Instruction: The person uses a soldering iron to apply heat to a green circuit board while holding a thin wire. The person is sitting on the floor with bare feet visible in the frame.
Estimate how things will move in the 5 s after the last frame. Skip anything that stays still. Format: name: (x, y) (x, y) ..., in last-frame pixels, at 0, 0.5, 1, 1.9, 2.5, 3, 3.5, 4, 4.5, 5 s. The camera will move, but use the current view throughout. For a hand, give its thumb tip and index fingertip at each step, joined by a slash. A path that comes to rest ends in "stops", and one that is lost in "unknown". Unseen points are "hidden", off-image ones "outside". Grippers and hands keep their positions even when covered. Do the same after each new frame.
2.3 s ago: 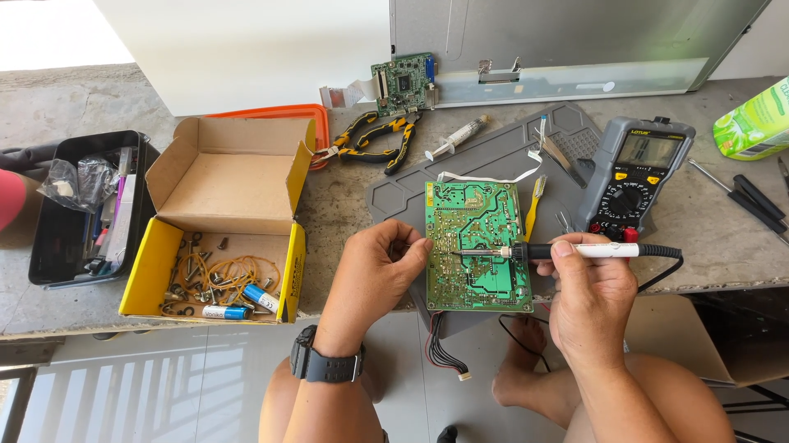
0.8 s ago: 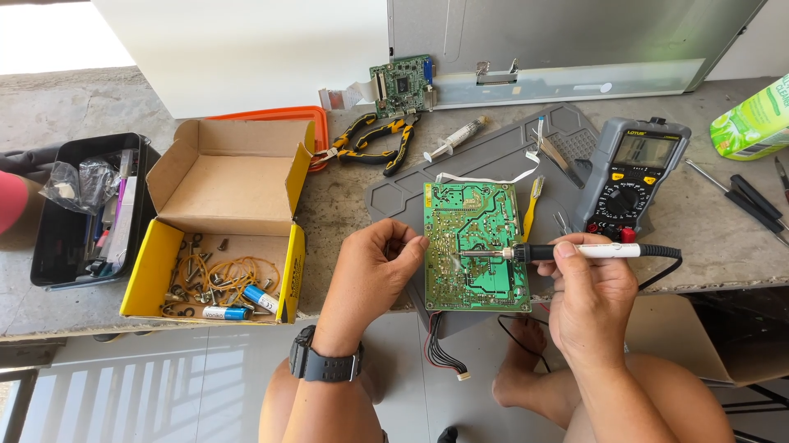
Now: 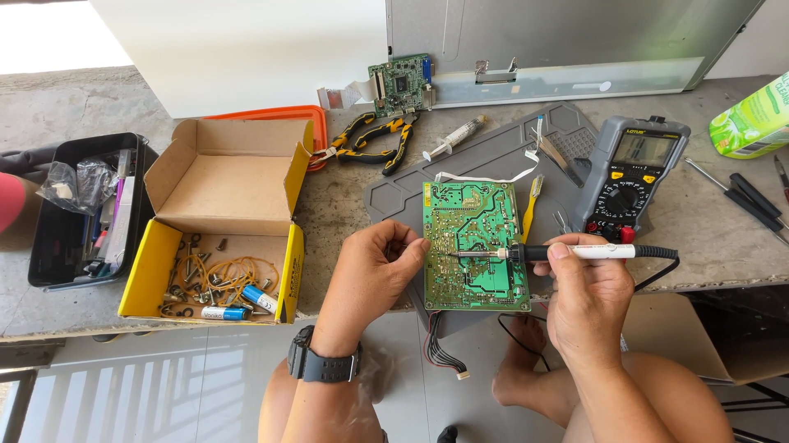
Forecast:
thin solder wire: (430, 249) (432, 250) (430, 246) (430, 245) (433, 252) (432, 251) (432, 251) (434, 252) (431, 249) (416, 235)
left hand: (423, 244)/(415, 258) (426, 245)/(417, 259) (421, 242)/(415, 257) (422, 242)/(416, 255) (425, 252)/(421, 258) (423, 249)/(421, 257) (425, 250)/(421, 257) (425, 250)/(423, 258) (424, 246)/(419, 254) (406, 234)/(411, 240)

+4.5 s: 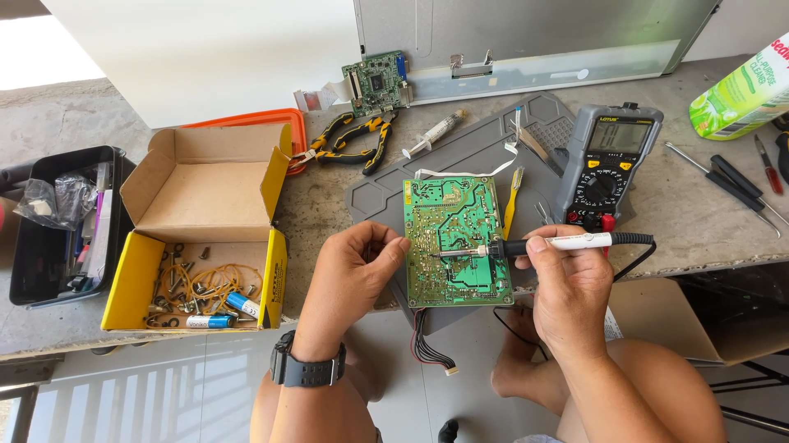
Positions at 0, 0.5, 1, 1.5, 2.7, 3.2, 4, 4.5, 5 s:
thin solder wire: (412, 246) (396, 233) (389, 229) (393, 232) (409, 251) stops
left hand: (404, 243)/(401, 251) (386, 233)/(392, 238) (382, 227)/(387, 236) (385, 231)/(389, 240) (400, 247)/(401, 253) stops

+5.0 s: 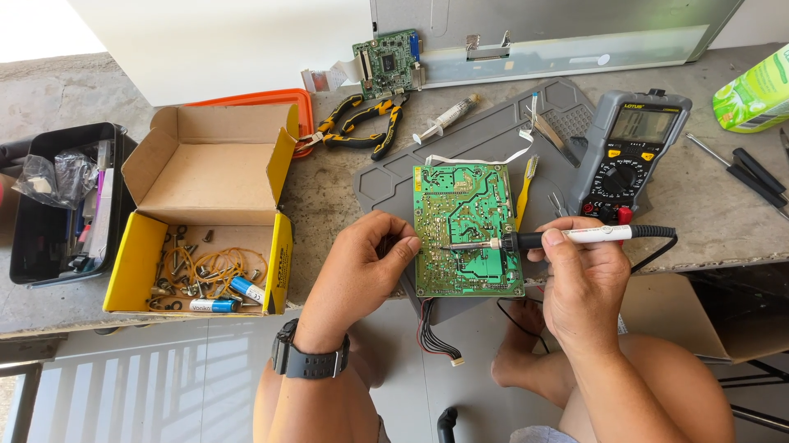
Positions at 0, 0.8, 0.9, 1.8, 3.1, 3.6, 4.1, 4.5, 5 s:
white and black soldering iron: (539, 240) (540, 240) (539, 240) (555, 234) (553, 230) (552, 230) (552, 231) (556, 229) (546, 238)
thin solder wire: (423, 244) (419, 238) (417, 238) (408, 226) (390, 232) (390, 232) (391, 234) (395, 238) (415, 251)
left hand: (414, 234)/(416, 241) (409, 233)/(410, 238) (409, 232)/(410, 237) (399, 227)/(399, 234) (380, 234)/(384, 241) (381, 234)/(385, 240) (382, 236)/(385, 241) (383, 240)/(388, 240) (404, 248)/(404, 251)
right hand: (550, 231)/(551, 227) (551, 230)/(551, 227) (550, 230)/(550, 227) (569, 227)/(568, 225) (568, 224)/(565, 222) (566, 224)/(563, 223) (567, 224)/(563, 223) (569, 220)/(564, 220) (560, 226)/(557, 226)

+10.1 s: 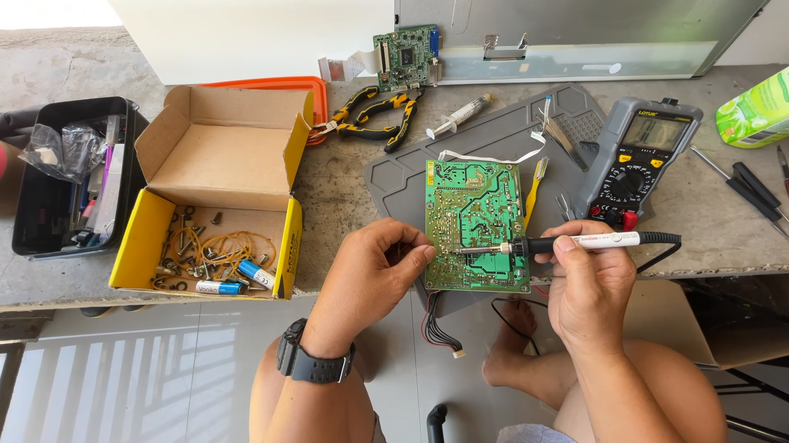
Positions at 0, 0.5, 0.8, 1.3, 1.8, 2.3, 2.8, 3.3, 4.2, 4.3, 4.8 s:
white and black soldering iron: (549, 245) (550, 245) (549, 245) (549, 244) (566, 225) (548, 221) (546, 217) (541, 217) stops
thin solder wire: (438, 251) (412, 223) (402, 223) (405, 228) (409, 236) (416, 240) (418, 241) (425, 249) stops
left hand: (427, 246)/(428, 247) (402, 227)/(410, 226) (396, 227)/(404, 217) (397, 227)/(400, 230) (402, 238)/(401, 246) (404, 241)/(412, 245) (406, 239)/(412, 246) (413, 251)/(418, 252) stops
right hand: (561, 240)/(561, 233) (561, 239)/(562, 233) (561, 239)/(561, 232) (561, 240)/(562, 232) (580, 218)/(577, 220) (560, 212)/(557, 209) (558, 202)/(556, 207) (552, 197)/(549, 206) stops

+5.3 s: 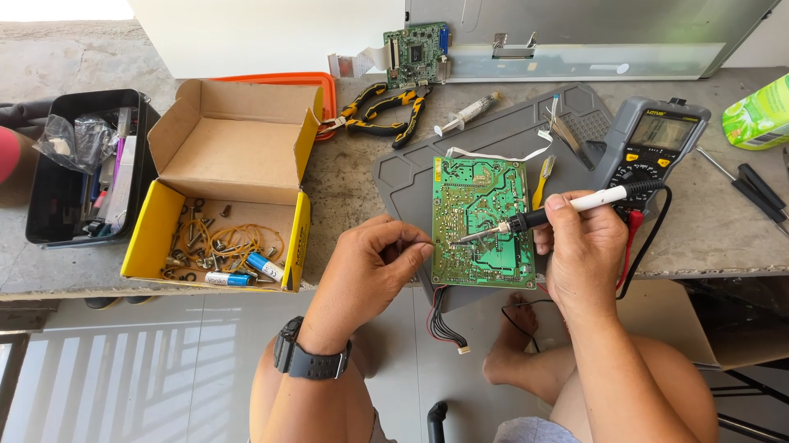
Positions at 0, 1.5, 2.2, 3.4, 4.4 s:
right hand: (553, 196)/(550, 205) (552, 197)/(550, 207) (553, 197)/(550, 208) (553, 213)/(553, 210) (553, 212)/(553, 209)

